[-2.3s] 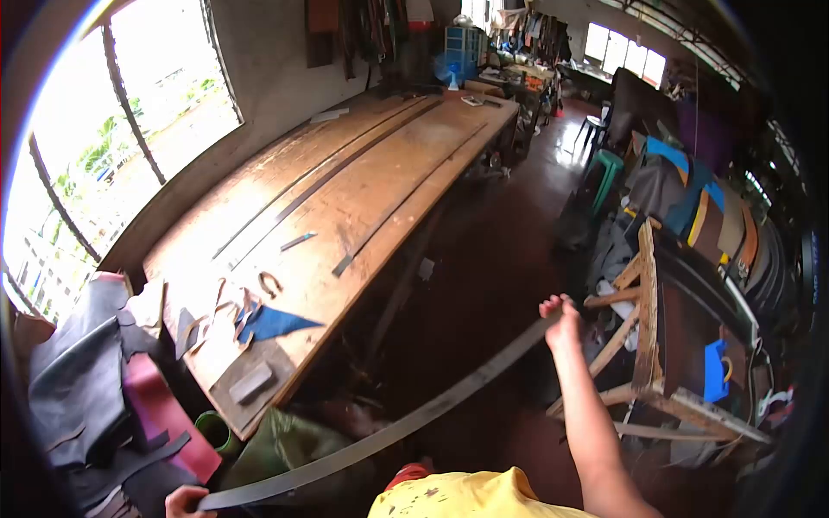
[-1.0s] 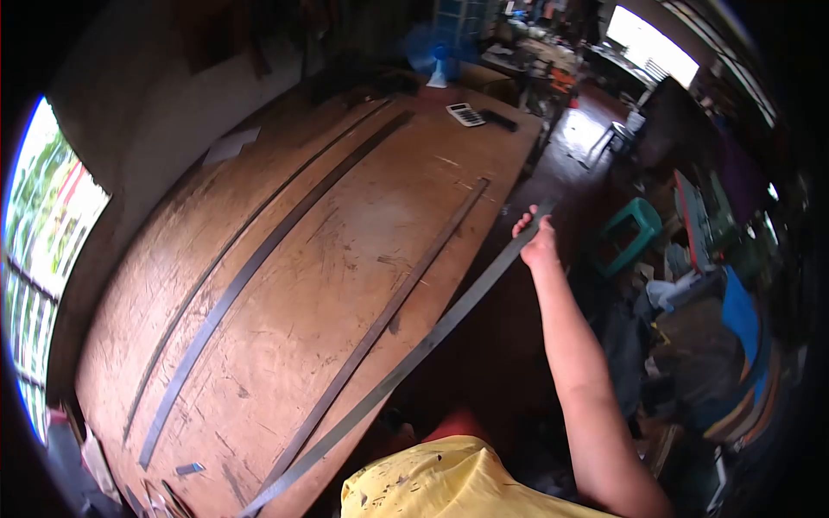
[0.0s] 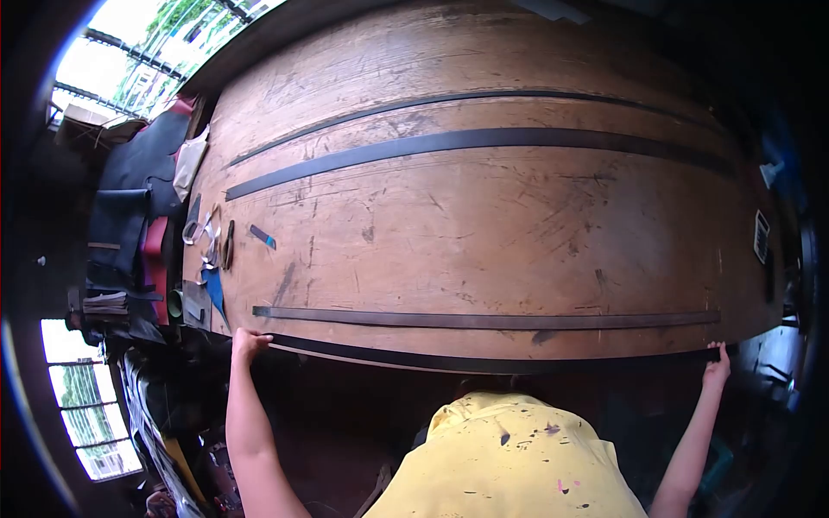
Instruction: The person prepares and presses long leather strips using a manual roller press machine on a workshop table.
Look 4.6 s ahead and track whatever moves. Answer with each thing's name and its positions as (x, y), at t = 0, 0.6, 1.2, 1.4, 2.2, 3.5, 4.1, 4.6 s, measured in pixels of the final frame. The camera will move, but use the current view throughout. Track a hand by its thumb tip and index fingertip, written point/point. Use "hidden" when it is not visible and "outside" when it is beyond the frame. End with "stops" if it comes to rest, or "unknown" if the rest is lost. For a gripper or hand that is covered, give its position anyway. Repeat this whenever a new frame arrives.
long black leather strip: (505, 366) (507, 372) (724, 382) (726, 368) (733, 305) (700, 336) stops
left hand: (271, 338)/(265, 342) (242, 307)/(236, 306) (721, 382)/(729, 361) (725, 379)/(726, 362) (737, 307)/(729, 302) (702, 314)/(702, 306) stops
right hand: (724, 342)/(720, 339) (736, 349)/(730, 344) (753, 377)/(758, 368) (742, 364)/(743, 359) (715, 323)/(729, 310) (730, 336)/(746, 327) (730, 336)/(746, 326) (723, 314)/(733, 305)

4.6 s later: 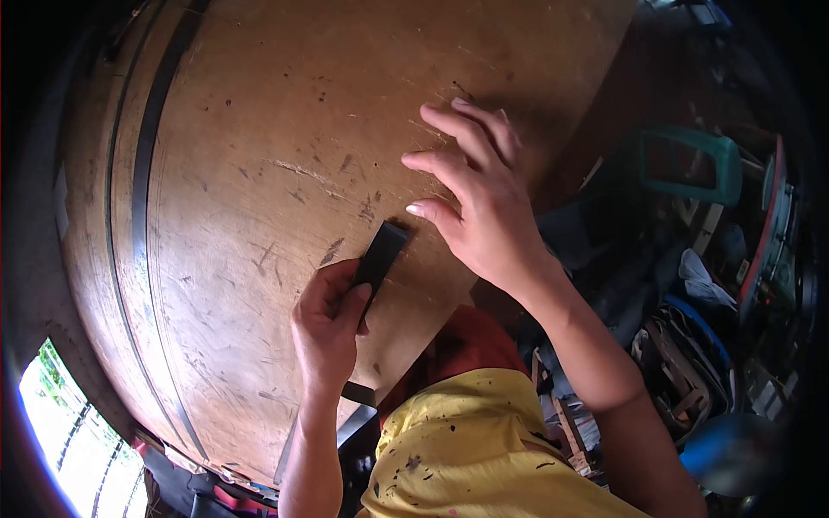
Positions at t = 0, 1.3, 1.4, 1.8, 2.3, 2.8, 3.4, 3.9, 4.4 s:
long black leather strip: (359, 394) (373, 264) (375, 265) (375, 268) (373, 268) (372, 268) (369, 268) (349, 330) (345, 330)
left hand: (364, 288)/(359, 267) (369, 290)/(360, 272) (371, 292)/(360, 273) (372, 294)/(358, 283) (372, 292)/(360, 285) (369, 286)/(359, 282) (369, 287)/(359, 283) (345, 361)/(340, 339) (339, 350)/(334, 344)
right hand: (423, 206)/(420, 167) (407, 223)/(401, 167) (403, 223)/(400, 168) (405, 227)/(399, 166) (401, 235)/(395, 164) (402, 235)/(394, 164) (391, 260)/(384, 258) (385, 265)/(382, 268) (378, 274)/(380, 270)

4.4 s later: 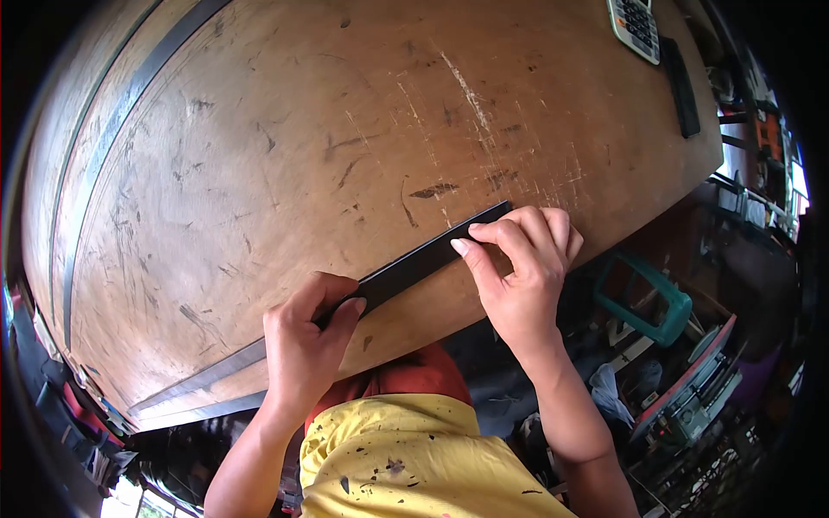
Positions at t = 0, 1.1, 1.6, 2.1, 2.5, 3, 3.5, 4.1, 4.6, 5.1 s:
long black leather strip: (386, 282) (372, 286) (320, 325) (305, 327) (304, 325) (303, 324) (300, 327) (289, 329) (256, 352) (253, 353)
left hand: (353, 302)/(349, 293) (356, 298)/(351, 291) (300, 349)/(295, 327) (284, 337)/(281, 330) (283, 334)/(281, 330) (283, 333)/(280, 331) (282, 334)/(278, 329) (282, 342)/(282, 335) (237, 360)/(233, 358) (237, 359)/(233, 356)
right hand: (466, 243)/(481, 240) (406, 285)/(399, 279) (388, 290)/(383, 289) (360, 290)/(376, 286) (358, 287)/(377, 288) (344, 301)/(366, 298) (329, 308)/(343, 313) (304, 322)/(304, 325) (300, 322)/(304, 326) (289, 330)/(301, 326)

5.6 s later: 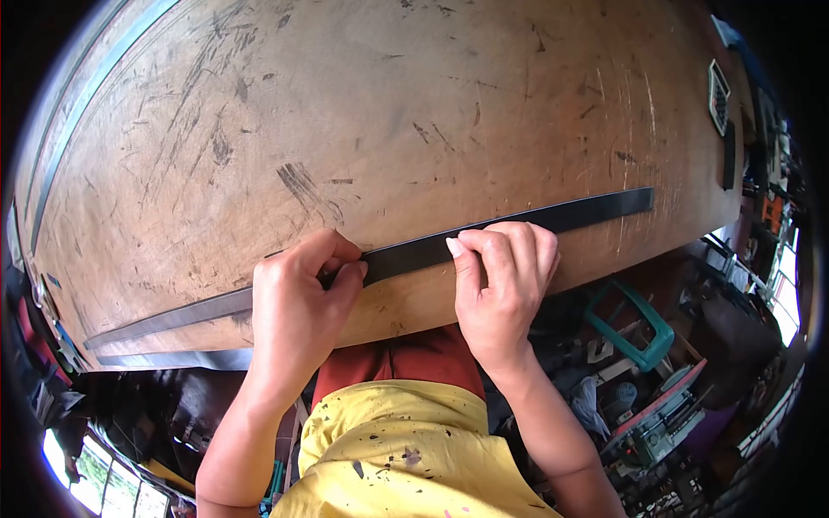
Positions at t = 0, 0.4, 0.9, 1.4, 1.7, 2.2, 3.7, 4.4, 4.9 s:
long black leather strip: (392, 260) (372, 263) (310, 290) (301, 285) (300, 285) (301, 285) (252, 304) (243, 306) (238, 307)
left hand: (353, 267)/(348, 260) (356, 266)/(351, 259) (268, 314)/(263, 294) (269, 292)/(266, 287) (268, 292)/(266, 288) (268, 290)/(265, 287) (200, 318)/(201, 307) (201, 310)/(198, 309) (202, 308)/(198, 307)
right hand: (459, 244)/(468, 244) (398, 282)/(391, 264) (385, 278)/(383, 267) (362, 270)/(381, 268) (354, 270)/(382, 269) (350, 268)/(370, 273) (300, 290)/(301, 293) (283, 288)/(297, 293) (265, 299)/(277, 300)

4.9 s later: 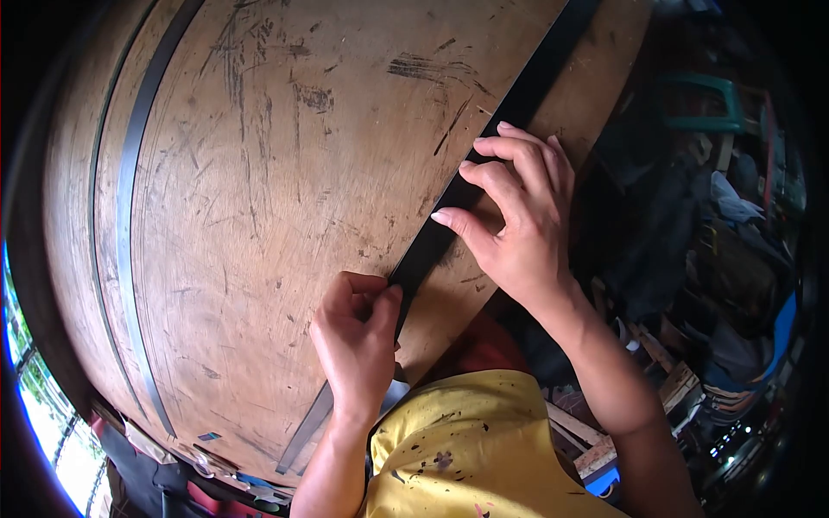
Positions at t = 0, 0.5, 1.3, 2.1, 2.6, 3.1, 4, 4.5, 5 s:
long black leather strip: (431, 242) (415, 267) (405, 285) (401, 288) (409, 269) (410, 267) (402, 281) (408, 271) (391, 284)
left hand: (391, 287)/(384, 293) (391, 289)/(384, 293) (357, 348)/(352, 348) (354, 344)/(351, 346) unknown
right hand: (454, 205)/(471, 184) (434, 241)/(433, 244) (426, 249)/(431, 248) (409, 258)/(430, 249) (407, 276)/(424, 254) (407, 279)/(420, 257) (396, 299)/(404, 275) (381, 338)/(375, 334) (369, 336)/(371, 340)

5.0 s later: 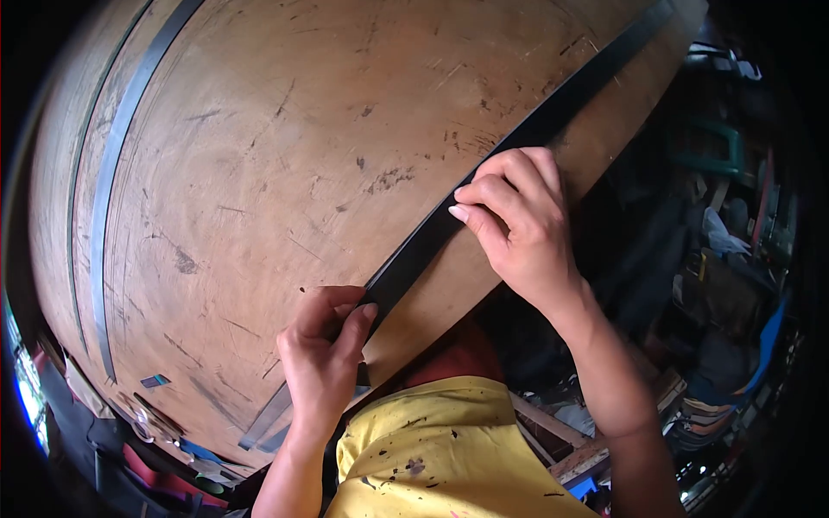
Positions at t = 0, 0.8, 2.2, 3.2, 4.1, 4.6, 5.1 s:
long black leather strip: (516, 140) (458, 194) (433, 223) (406, 247) (390, 276) (370, 294) (357, 306)
left hand: (368, 308)/(362, 299) (365, 301)/(356, 303) (334, 361)/(320, 342) (321, 352)/(315, 354) (312, 372)/(309, 360) (290, 398)/(283, 390) (285, 392)/(281, 384)
right hand: (463, 207)/(474, 204) (441, 217)/(460, 210) (395, 291)/(385, 289) (361, 304)/(365, 303) (361, 369)/(333, 346) (368, 374)/(327, 347) (377, 390)/(317, 362)

